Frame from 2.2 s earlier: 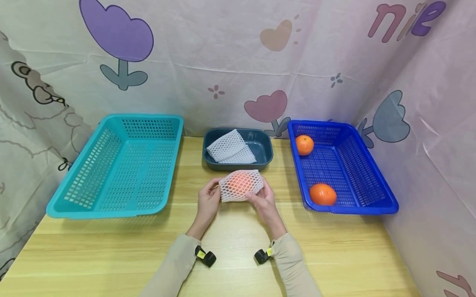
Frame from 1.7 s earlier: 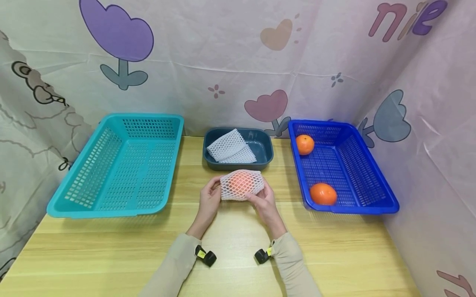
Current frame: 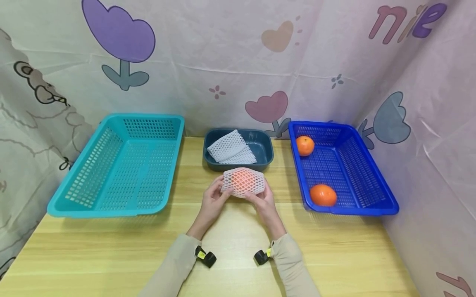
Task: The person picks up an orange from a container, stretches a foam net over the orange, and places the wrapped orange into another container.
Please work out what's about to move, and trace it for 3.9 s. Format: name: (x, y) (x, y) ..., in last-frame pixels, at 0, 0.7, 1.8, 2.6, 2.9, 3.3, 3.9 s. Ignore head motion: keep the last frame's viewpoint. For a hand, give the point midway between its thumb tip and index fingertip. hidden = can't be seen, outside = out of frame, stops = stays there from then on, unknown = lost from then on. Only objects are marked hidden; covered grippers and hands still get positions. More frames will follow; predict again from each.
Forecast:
orange in white foam net: (243, 181) (241, 182) (242, 185) (241, 186) (241, 183) (243, 175) (241, 170)
left hand: (226, 191) (229, 188) (229, 189) (226, 186) (229, 184) (231, 176) (229, 167)
right hand: (246, 184) (245, 183) (248, 181) (245, 183) (245, 182) (250, 169) (247, 170)

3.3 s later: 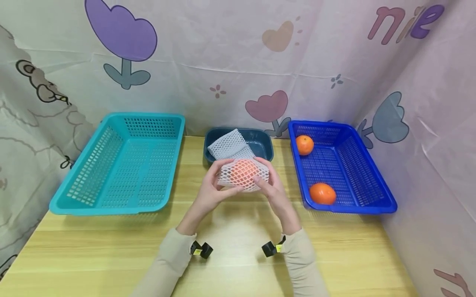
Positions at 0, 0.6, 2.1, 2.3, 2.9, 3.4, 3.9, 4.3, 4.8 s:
left hand: (232, 175) (229, 165) (232, 170) (232, 172) (234, 180) (230, 172) (232, 174) (233, 182) (233, 181)
right hand: (250, 168) (248, 169) (247, 173) (248, 172) (245, 172) (245, 175) (245, 178) (247, 170) (246, 177)

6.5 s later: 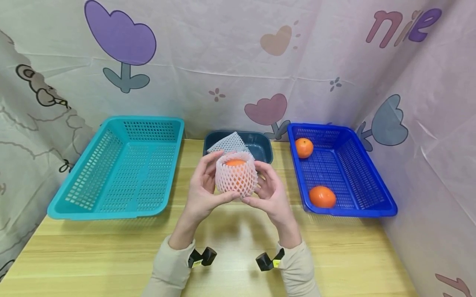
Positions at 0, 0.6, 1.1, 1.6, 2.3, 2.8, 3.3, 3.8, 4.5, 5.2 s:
orange in white foam net: (237, 173) (237, 174) (241, 174) (241, 179) (237, 172) (243, 173) (245, 170) (241, 171) (225, 193) (159, 167)
left hand: (226, 173) (231, 170) (213, 168) (230, 181) (225, 177) (232, 179) (236, 176) (233, 174) (216, 194) (147, 161)
right hand: (243, 181) (242, 177) (249, 172) (247, 174) (254, 167) (249, 172) (252, 169) (254, 169) (224, 187) (162, 160)

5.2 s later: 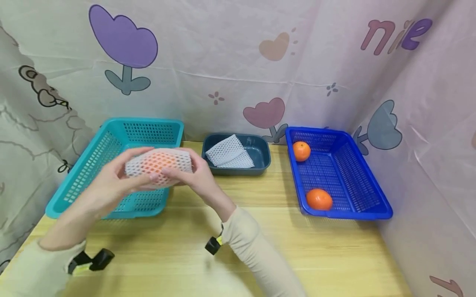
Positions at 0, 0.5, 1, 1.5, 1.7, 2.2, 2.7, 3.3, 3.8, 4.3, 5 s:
orange in white foam net: (158, 167) (139, 139) (143, 140) (148, 149) (148, 151) stops
orange: (319, 200) (319, 200) (319, 200) (319, 200) (319, 200) (319, 200) (319, 200) (319, 200) (319, 200) (321, 199) (330, 190)
left hand: (147, 161) (127, 129) (132, 126) (139, 138) (138, 140) (133, 140) (143, 126) (265, 139) (328, 182) (324, 202) (328, 194)
right hand: (162, 161) (144, 129) (145, 126) (148, 140) (148, 140) (140, 137) (166, 129) (269, 137) (330, 179) (325, 199) (328, 192)

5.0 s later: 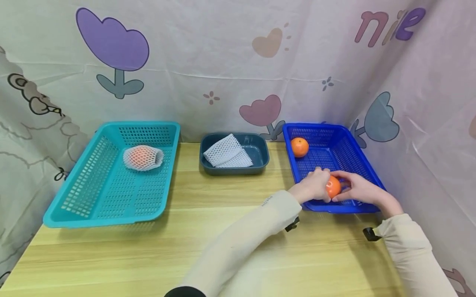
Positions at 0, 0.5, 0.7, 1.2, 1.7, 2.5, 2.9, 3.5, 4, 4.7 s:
orange: (329, 186) (347, 164) (355, 155) (330, 142) (281, 157) (239, 189) (237, 191) (235, 196) stops
left hand: (327, 190) (347, 163) (355, 152) (329, 138) (278, 157) (238, 187) (235, 190) (234, 196) (233, 200) (233, 200)
right hand: (328, 188) (351, 166) (360, 157) (335, 148) (284, 161) (243, 193) (241, 196) (238, 200) (237, 204) (238, 205)

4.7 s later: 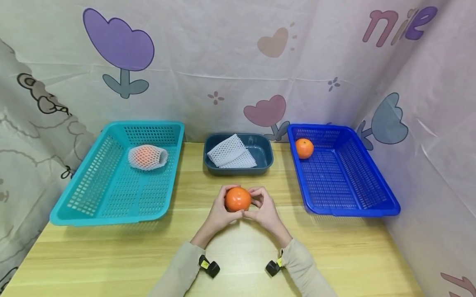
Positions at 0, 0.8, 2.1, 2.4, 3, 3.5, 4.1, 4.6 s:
white foam net: (226, 150) (226, 150) (225, 154) (227, 152) (240, 119) (258, 153) (256, 176) (252, 175)
left hand: (236, 201) (235, 200) (237, 202) (237, 201) (237, 202) (237, 202) (237, 201) (224, 181)
right hand: (242, 206) (240, 201) (227, 155) (229, 149) (243, 125) (253, 160) (253, 181) (248, 186)

